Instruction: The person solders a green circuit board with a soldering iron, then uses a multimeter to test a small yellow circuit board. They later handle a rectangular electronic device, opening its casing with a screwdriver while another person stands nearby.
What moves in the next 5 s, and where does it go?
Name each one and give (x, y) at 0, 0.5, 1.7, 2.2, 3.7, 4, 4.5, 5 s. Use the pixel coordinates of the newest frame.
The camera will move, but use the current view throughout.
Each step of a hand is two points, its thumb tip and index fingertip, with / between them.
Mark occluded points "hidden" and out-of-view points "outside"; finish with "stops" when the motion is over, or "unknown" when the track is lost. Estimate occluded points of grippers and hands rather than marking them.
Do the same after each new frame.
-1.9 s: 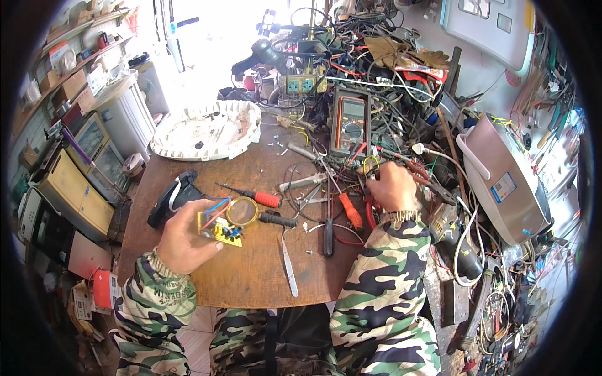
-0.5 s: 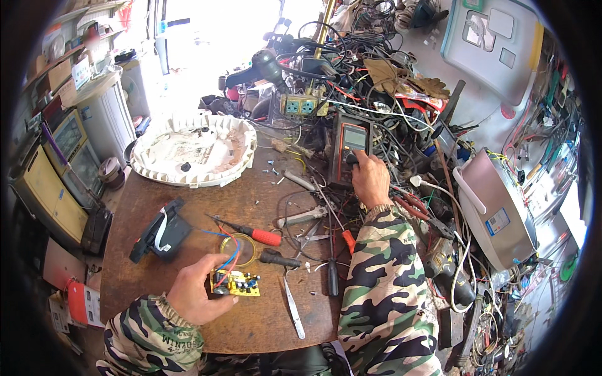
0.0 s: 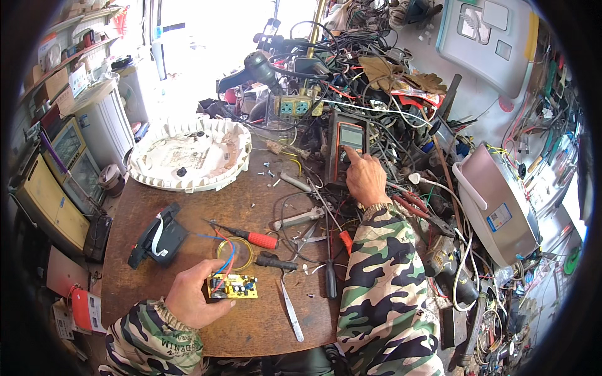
small yellow circuit board: (232, 287) (230, 289) (237, 299) (248, 297) stops
multimeter in dark box case: (350, 150) (350, 150) (350, 150) (350, 150) (344, 145) (350, 128) (296, 184) (292, 192)
left hand: (232, 305)/(223, 267) (231, 306)/(222, 267) (233, 289)/(211, 248) (222, 277)/(204, 249) (190, 308)/(180, 294) (194, 304)/(184, 290) (281, 220)/(263, 180) (279, 214)/(271, 186)
right hand: (350, 167)/(343, 148) (346, 167)/(339, 148) (343, 230)/(351, 218) (320, 254)/(325, 247) (326, 160)/(364, 142) (344, 153)/(388, 127) (277, 222)/(336, 176) (272, 237)/(330, 188)

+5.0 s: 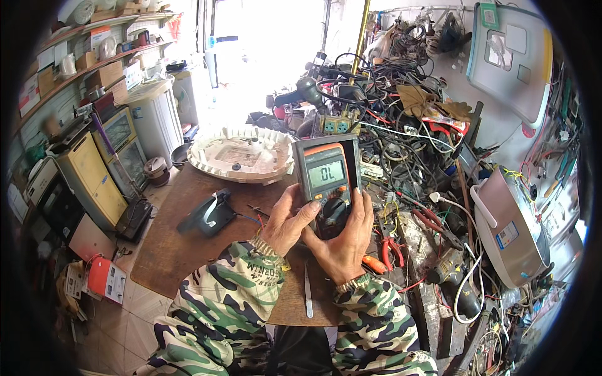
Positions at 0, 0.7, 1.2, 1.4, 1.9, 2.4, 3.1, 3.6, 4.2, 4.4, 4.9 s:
multimeter in dark box case: (329, 186) (331, 191) (304, 174) (313, 179) (316, 184) (321, 190) (311, 189) (318, 193) (322, 193) (331, 195) (328, 197)
red test lead: hidden hidden (337, 205) (344, 209) (342, 215) (342, 226) hidden hidden hidden hidden hidden
left hand: (317, 203)/(314, 184) (321, 211)/(315, 178) (298, 191)/(292, 166) (308, 199)/(298, 168) (313, 205)/(300, 173) (318, 209)/(306, 178) (311, 201)/(300, 173) (317, 206)/(305, 178) (315, 208)/(305, 179) (322, 218)/(309, 183) (316, 209)/(307, 181)
right hand: (308, 224)/(359, 189) (365, 210)/(377, 192) (338, 220)/(349, 214) (342, 218)/(349, 212) (342, 221)/(346, 212) (339, 227)/(343, 220) (330, 226)/(340, 212) (329, 229)/(338, 223) (358, 215)/(377, 194) (351, 219)/(379, 186) (349, 220)/(376, 191)

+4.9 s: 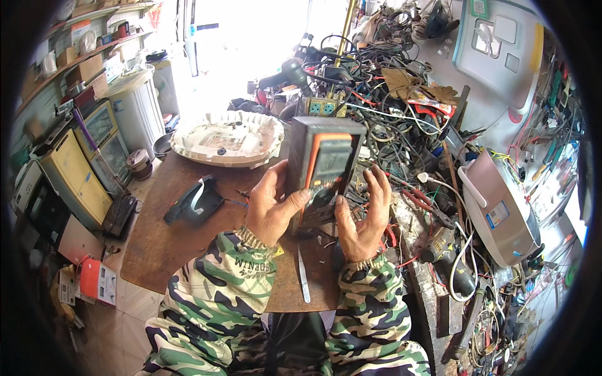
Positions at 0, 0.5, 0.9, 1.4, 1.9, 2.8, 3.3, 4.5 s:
multimeter in dark box case: (323, 175) (310, 166) (321, 171) (326, 177) (330, 176) (337, 183) (338, 184) (341, 192)
left hand: (308, 190)/(297, 161) (295, 177)/(288, 154) (305, 187)/(296, 161) (312, 194)/(299, 165) (317, 198)/(303, 167) (322, 209)/(313, 176) (323, 210)/(312, 175) (322, 201)/(313, 169)
right hand: (342, 200)/(368, 170) (314, 217)/(317, 187) (324, 206)/(330, 190) (322, 206)/(331, 199) (327, 201)/(336, 211) (343, 196)/(372, 165) (349, 196)/(368, 164) (364, 195)/(382, 171)

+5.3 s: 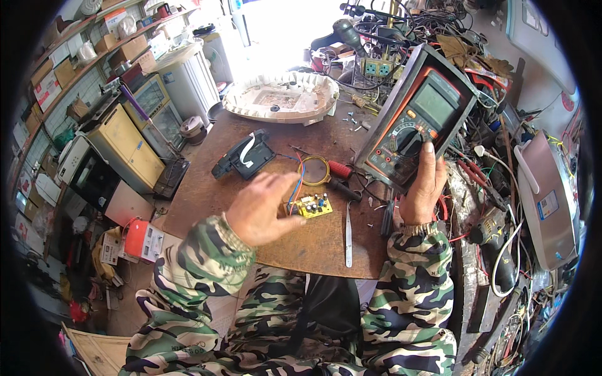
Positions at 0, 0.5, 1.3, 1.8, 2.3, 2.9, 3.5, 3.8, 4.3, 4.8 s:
small yellow circuit board: (310, 206) (308, 194) (302, 165) stops
multimeter in dark box case: (416, 122) (418, 125) (409, 126) (423, 123) (390, 134) (388, 135) (366, 144) (359, 138) (372, 152) (376, 153)
left hand: (299, 214)/(296, 172) (296, 203)/(299, 162) (354, 229)/(339, 203) (362, 167)/(362, 154) (251, 137)/(255, 132) (270, 181)/(264, 175) (343, 150)/(349, 137) (349, 164)/(335, 130) (355, 185)/(341, 137) (359, 187)/(344, 141)
right hand: (429, 144)/(416, 135) (431, 141)/(418, 141) (425, 142)/(413, 140) (432, 145)/(422, 138) (406, 150)/(396, 147) (404, 153)/(397, 147) (380, 163)/(369, 152) (377, 167)/(403, 136) (379, 172)/(406, 139) (380, 176)/(415, 141)

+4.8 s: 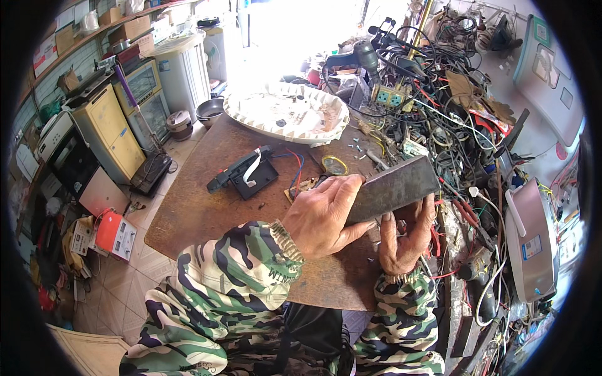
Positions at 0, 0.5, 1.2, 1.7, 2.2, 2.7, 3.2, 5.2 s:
multimeter in dark box case: (388, 191) (388, 190) (386, 193) (372, 173) (365, 172) (363, 179) (357, 183) (356, 179)
left hand: (365, 223)/(360, 176) (366, 225)/(360, 176) (360, 224)/(358, 175) (356, 208)/(340, 159) (333, 172)/(338, 152) (337, 174)/(332, 140) (333, 178)/(338, 141) (335, 172)/(328, 133)
right hand: (386, 213)/(427, 184) (388, 210)/(431, 181) (385, 220)/(426, 188) (373, 225)/(397, 195) (387, 204)/(380, 175) (373, 211)/(387, 188) (359, 222)/(380, 188) (354, 219)/(382, 193)

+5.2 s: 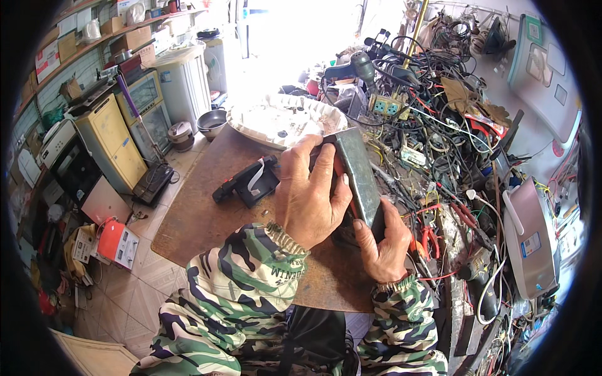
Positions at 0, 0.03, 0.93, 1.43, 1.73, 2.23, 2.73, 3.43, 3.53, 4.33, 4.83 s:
multimeter in dark box case: (356, 186) (356, 186) (357, 186) (351, 189) (352, 191) stops
left hand: (336, 179)/(328, 144) (336, 178)/(327, 143) (343, 186)/(326, 145) (338, 185)/(315, 151) (338, 184)/(316, 155) (335, 185)/(314, 156) (331, 184)/(322, 163) (327, 190)/(322, 164) (326, 189)/(321, 165) (351, 220)/(362, 201) (351, 222)/(362, 201)
right hand: (354, 224)/(381, 198) (355, 224)/(381, 199) (359, 226)/(381, 199) (368, 221)/(387, 197) (372, 223)/(389, 198) (368, 225)/(389, 202) (379, 217)/(386, 199) (385, 214)/(385, 200) (384, 214)/(385, 199) (398, 206)/(391, 196) (398, 205)/(391, 195)

